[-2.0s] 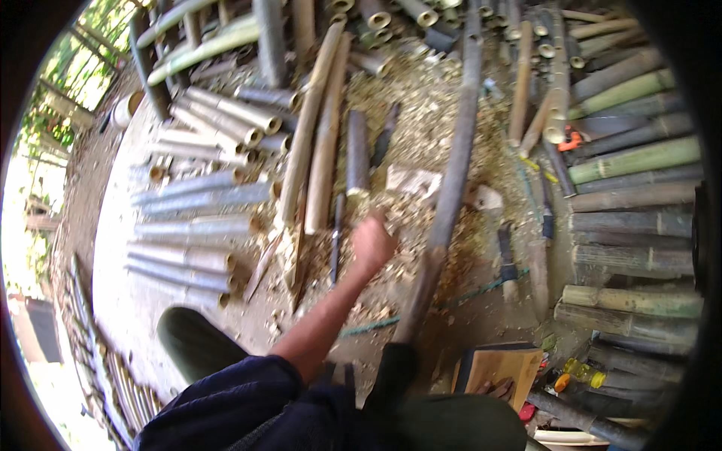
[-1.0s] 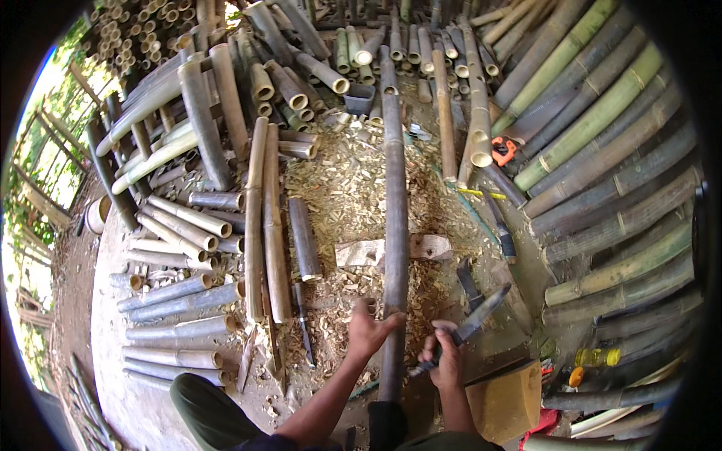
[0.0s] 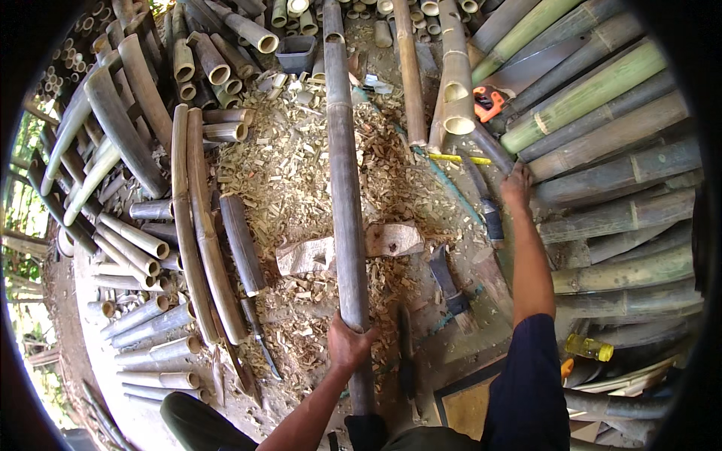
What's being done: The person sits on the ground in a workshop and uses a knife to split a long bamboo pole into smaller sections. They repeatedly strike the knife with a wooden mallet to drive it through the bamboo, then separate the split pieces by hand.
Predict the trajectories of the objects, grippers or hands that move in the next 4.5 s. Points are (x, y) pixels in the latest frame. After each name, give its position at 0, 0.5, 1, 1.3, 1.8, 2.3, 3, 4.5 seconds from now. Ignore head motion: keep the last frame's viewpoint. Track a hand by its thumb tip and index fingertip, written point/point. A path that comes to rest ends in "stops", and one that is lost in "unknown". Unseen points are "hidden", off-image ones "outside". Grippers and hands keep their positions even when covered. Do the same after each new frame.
large knife with black handle: (406, 355) (406, 355) (406, 355) (402, 340) (416, 370) (370, 390) (393, 387) (406, 362)
short dark brown bamboo tube: (494, 150) (481, 163) (368, 338) (313, 387) (293, 382) (286, 391) (298, 382) (299, 382)
left hand: (376, 329)/(348, 317) (365, 327)/(336, 317) (368, 349)/(351, 320) (342, 368)/(323, 334) (288, 357)/(300, 333) (292, 368)/(297, 336) (299, 363)/(303, 336) (335, 372)/(328, 345)
right hand: (507, 172)/(519, 160) (500, 178)/(503, 184) (444, 350)/(425, 356) (397, 361)/(414, 347) (397, 377)/(394, 364) (361, 394)/(357, 385) (372, 395)/(378, 368) (401, 368)/(406, 354)

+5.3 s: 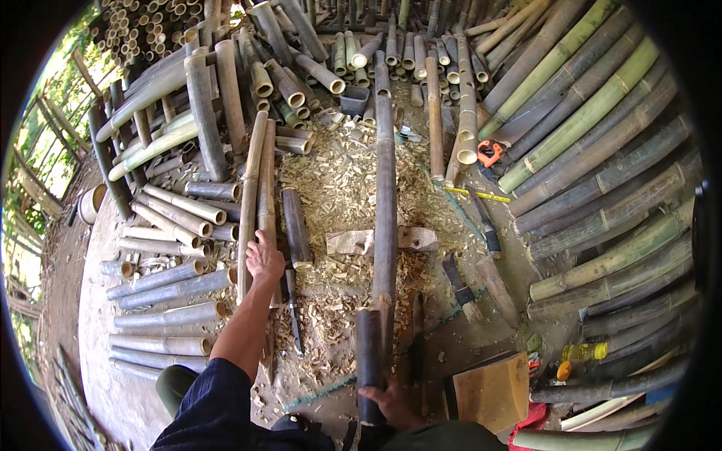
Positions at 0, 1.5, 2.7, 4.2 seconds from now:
short dark brown bamboo tube: (370, 366) (374, 347) (341, 321) (350, 327)
left hand: (274, 257)/(254, 235) (375, 351)/(371, 334) (322, 314)/(338, 305) (347, 325)/(348, 318)
right hand: (361, 390)/(363, 376) (365, 372)/(369, 353) (380, 374)/(394, 342) (393, 369)/(403, 345)

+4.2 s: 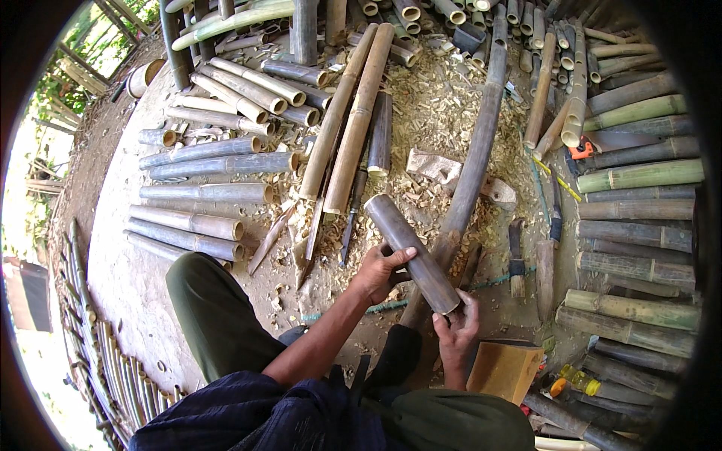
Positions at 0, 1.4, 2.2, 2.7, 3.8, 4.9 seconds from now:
short dark brown bamboo tube: (412, 254) (469, 282) (459, 285) (456, 283) (429, 258) (443, 249)
short blue-gray bamboo tube: (380, 133) (407, 171) (388, 201) (386, 209) (382, 142) (382, 142)
left hand: (412, 250)/(411, 243) (413, 183)/(416, 174) (405, 216)/(390, 197) (383, 204)/(393, 208) (439, 254)/(437, 242) (464, 253)/(438, 223)
right hand: (438, 314)/(456, 293) (451, 323)/(461, 307) (442, 326)/(452, 309) (462, 315)/(453, 313) (444, 308)/(425, 300) (451, 305)/(437, 302)

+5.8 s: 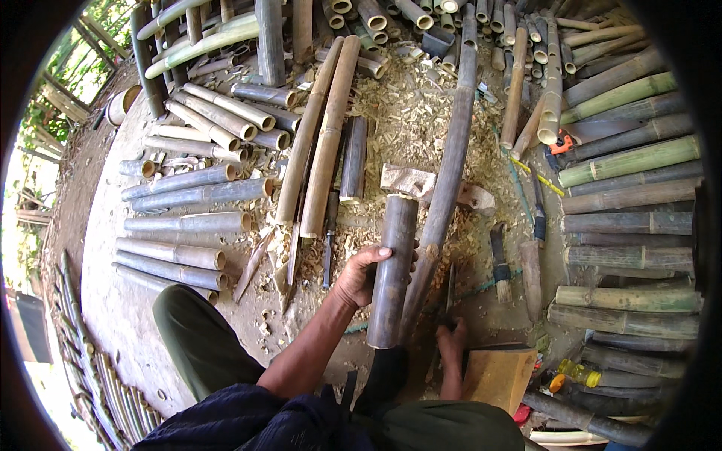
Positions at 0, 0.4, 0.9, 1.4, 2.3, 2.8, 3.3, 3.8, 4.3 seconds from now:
large knife with black handle: (448, 310) (440, 313) (441, 314) (482, 295) (441, 274) (463, 293) (484, 311) (502, 328) (481, 335)
short dark brown bamboo tube: (391, 271) (392, 266) (408, 284) (482, 343) (472, 321) (472, 316) (466, 314) (459, 243) (505, 218)
left hand: (384, 249)/(405, 246) (389, 244)/(396, 243) (403, 247)/(405, 235) (495, 373)/(516, 328) (477, 350)/(493, 308) (478, 343)/(489, 305) (476, 341)/(485, 305) (448, 292)/(436, 252) (474, 305)/(476, 263)
right hand: (438, 325)/(449, 314) (429, 326)/(426, 324) (446, 325)/(417, 330) (460, 339)/(465, 336) (461, 326)/(462, 315) (491, 323)/(492, 312) (478, 334)/(483, 315) (493, 335)/(488, 342) (470, 333)/(469, 327)

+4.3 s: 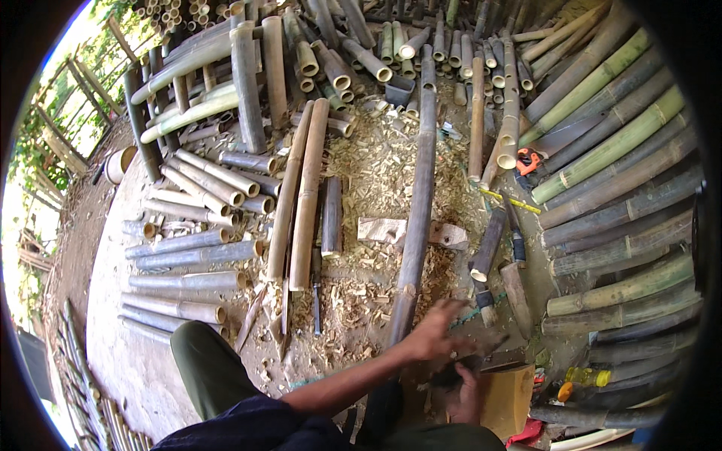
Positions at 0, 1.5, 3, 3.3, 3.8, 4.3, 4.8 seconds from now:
large knife with black handle: (472, 361) hidden (308, 269) (312, 286) (320, 286) (328, 290) (342, 281)
wooden club mallet: (517, 299) hidden (517, 295) (523, 316) (441, 353) (443, 352) (433, 355)
left hand: (461, 334)/(459, 295) (390, 223)/(381, 227) (305, 290)/(308, 297) (316, 303)/(319, 310) (326, 305)/(328, 312) (329, 310)/(329, 321) (338, 301)/(336, 313)
right hand: (462, 362)/(462, 356) (407, 80)/(415, 85) (512, 314)/(529, 299) (505, 329)/(522, 316) (425, 364)/(448, 358) (425, 365)/(448, 360) (413, 373)/(434, 362)

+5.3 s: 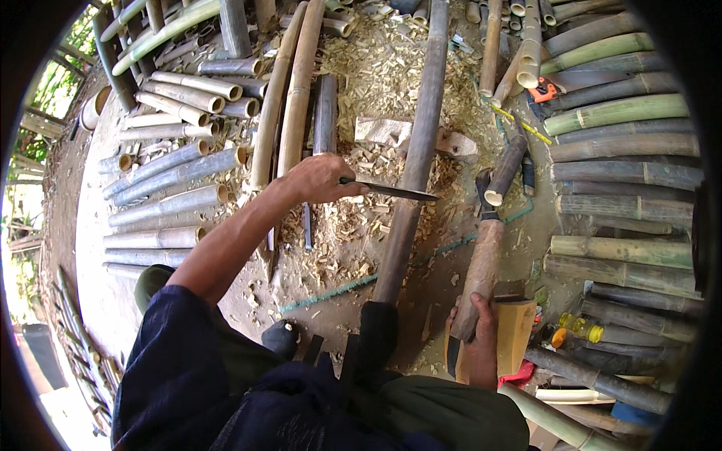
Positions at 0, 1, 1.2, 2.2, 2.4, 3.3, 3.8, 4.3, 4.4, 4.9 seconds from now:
large knife with black handle: (378, 188) (379, 211) (373, 212) (373, 213) (376, 215) (377, 217) (372, 218) (408, 199) (383, 236) (363, 261)
wooden club mallet: (478, 280) (490, 247) (525, 174) (553, 120) (440, 188) (424, 196) (416, 205) (528, 237) (518, 246) (486, 249)
left hand: (366, 192)/(347, 187) (370, 215)/(344, 206) (361, 217)/(337, 206) (361, 219)/(336, 206) (363, 221)/(338, 208) (362, 220)/(338, 210) (358, 227)/(334, 219) (374, 194)/(368, 186) (348, 235)/(347, 224) (328, 263)/(327, 251)
right hand: (474, 298)/(471, 289) (479, 286)/(490, 256) (484, 234)/(521, 195) (488, 182)/(521, 153) (450, 226)/(466, 199) (444, 234)/(458, 207) (442, 253)/(453, 223) (514, 273)/(511, 257) (507, 277)/(501, 265) (473, 283)/(479, 273)

